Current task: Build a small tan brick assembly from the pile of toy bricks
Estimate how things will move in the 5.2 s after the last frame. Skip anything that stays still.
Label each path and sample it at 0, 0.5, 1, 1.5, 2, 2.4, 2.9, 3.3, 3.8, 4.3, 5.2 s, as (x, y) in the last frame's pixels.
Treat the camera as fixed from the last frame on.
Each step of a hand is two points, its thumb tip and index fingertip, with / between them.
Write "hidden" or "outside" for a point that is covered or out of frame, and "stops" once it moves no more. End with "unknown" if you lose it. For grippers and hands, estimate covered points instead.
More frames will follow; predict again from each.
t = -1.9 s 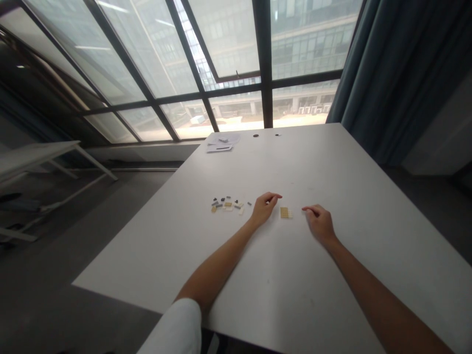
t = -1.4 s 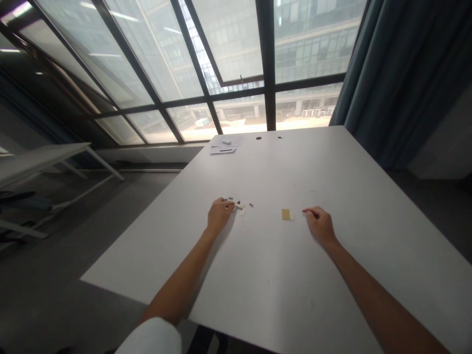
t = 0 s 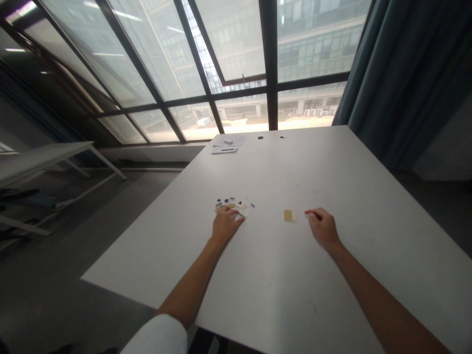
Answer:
long gray brick: (237, 215) (243, 213) (267, 217) (295, 222) stops
left hand: (243, 218)/(239, 213) (244, 215)/(243, 210) (289, 225)/(291, 216) (293, 227)/(296, 217) (292, 226)/(294, 216) (293, 228)/(295, 216) (292, 228)/(295, 217) (292, 229)/(296, 216) (292, 228)/(295, 217) (292, 227)/(295, 216) (291, 225)/(294, 222)
right hand: (311, 214)/(306, 214) (311, 212)/(305, 212) (303, 219)/(298, 212) (298, 227)/(294, 217) (298, 225)/(293, 216) (298, 226)/(294, 217) (299, 227)/(297, 219) (298, 228)/(296, 219) (297, 228)/(296, 219) (298, 227)/(296, 218) (299, 221)/(301, 222)

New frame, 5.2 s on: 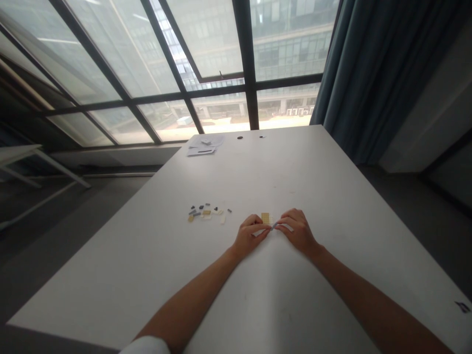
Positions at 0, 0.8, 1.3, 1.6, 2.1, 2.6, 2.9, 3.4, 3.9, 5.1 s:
long gray brick: (273, 227) (271, 226) (272, 228) (271, 230) (270, 231) (276, 219) (282, 213) (277, 221) stops
left hand: (269, 231)/(271, 227) (267, 227)/(269, 223) (267, 226)/(269, 224) (268, 226)/(268, 225) (268, 226)/(269, 226) (266, 224)/(267, 224) stops
right hand: (276, 225)/(278, 226) (277, 227)/(273, 227) (276, 230)/(274, 232) (276, 232)/(274, 234) (274, 236)/(268, 226) (279, 224)/(277, 216) (284, 216)/(283, 210) (279, 223)/(278, 217) stops

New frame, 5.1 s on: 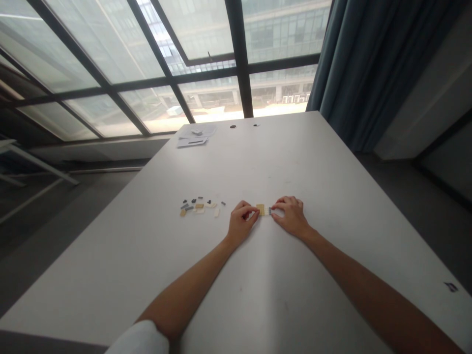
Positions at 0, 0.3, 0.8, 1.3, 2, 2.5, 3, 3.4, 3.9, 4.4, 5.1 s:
left hand: (259, 212)/(259, 212) (259, 212)/(259, 212) (259, 211)/(259, 212) (260, 211)/(260, 211) (258, 212)/(259, 212) (275, 245)/(279, 243) (275, 243)/(278, 242) (275, 243)/(277, 243) (276, 243)/(277, 242) (275, 246)/(276, 245) (207, 201)/(202, 195)
right hand: (273, 213)/(271, 209) (273, 213)/(271, 209) (273, 213)/(271, 210) (273, 213)/(272, 209) (296, 199)/(292, 195) (293, 201)/(290, 200) stops

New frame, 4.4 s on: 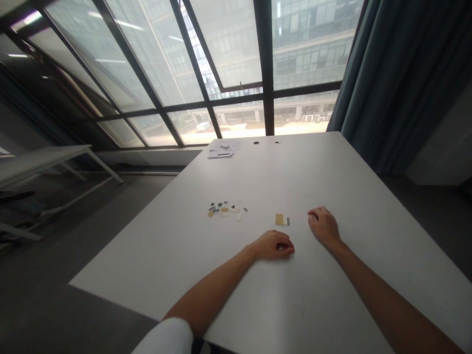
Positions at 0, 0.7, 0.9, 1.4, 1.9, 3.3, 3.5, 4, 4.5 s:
left hand: (293, 253)/(294, 253) (232, 205)/(228, 199) (231, 210)/(227, 204) (235, 211)/(230, 211) (233, 211)/(230, 211) (283, 236)/(287, 228) (282, 234)/(285, 226) (281, 235)/(284, 226) (285, 237)/(286, 227)
right hand: (311, 216)/(308, 215) (311, 216)/(308, 215) (312, 216)/(308, 215) (311, 215)/(308, 215) (312, 215)/(308, 215) (308, 214)/(305, 212) (304, 215)/(301, 212) (286, 239)/(284, 225) (285, 238)/(286, 226)

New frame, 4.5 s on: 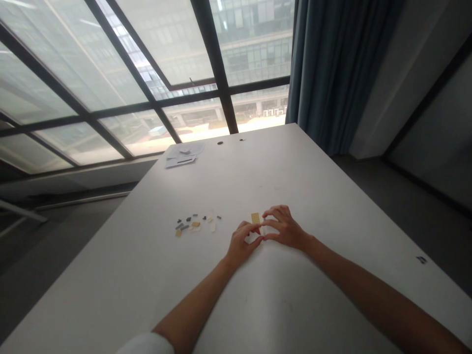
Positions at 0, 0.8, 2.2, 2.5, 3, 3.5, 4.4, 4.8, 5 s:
small white brick: (262, 231) (261, 229) (268, 215) (268, 214) (271, 212) (268, 217) stops
left hand: (262, 237)/(262, 227) (260, 236)/(261, 225) (248, 227)/(253, 229) stops
right hand: (263, 239)/(262, 226) (264, 235)/(264, 225) (269, 220)/(269, 211) (271, 219)/(271, 210) (272, 217)/(272, 209) (270, 220)/(271, 214) stops

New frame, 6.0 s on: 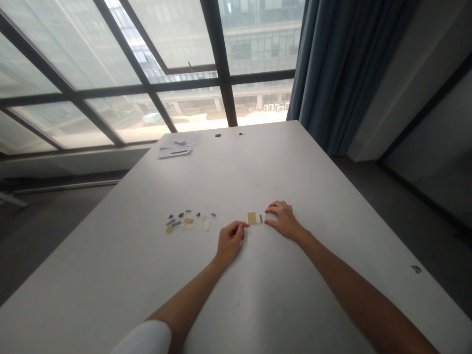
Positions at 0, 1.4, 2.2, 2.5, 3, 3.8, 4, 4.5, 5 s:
left hand: (243, 226)/(248, 228) (258, 243)/(262, 245) (257, 244)/(262, 245) (257, 244)/(262, 245) (258, 244)/(262, 245) (185, 211)/(186, 208) (166, 219)/(166, 218) (166, 225)/(167, 225) (168, 226)/(167, 226)
right hand: (265, 220)/(265, 214) (284, 205)/(280, 200) stops

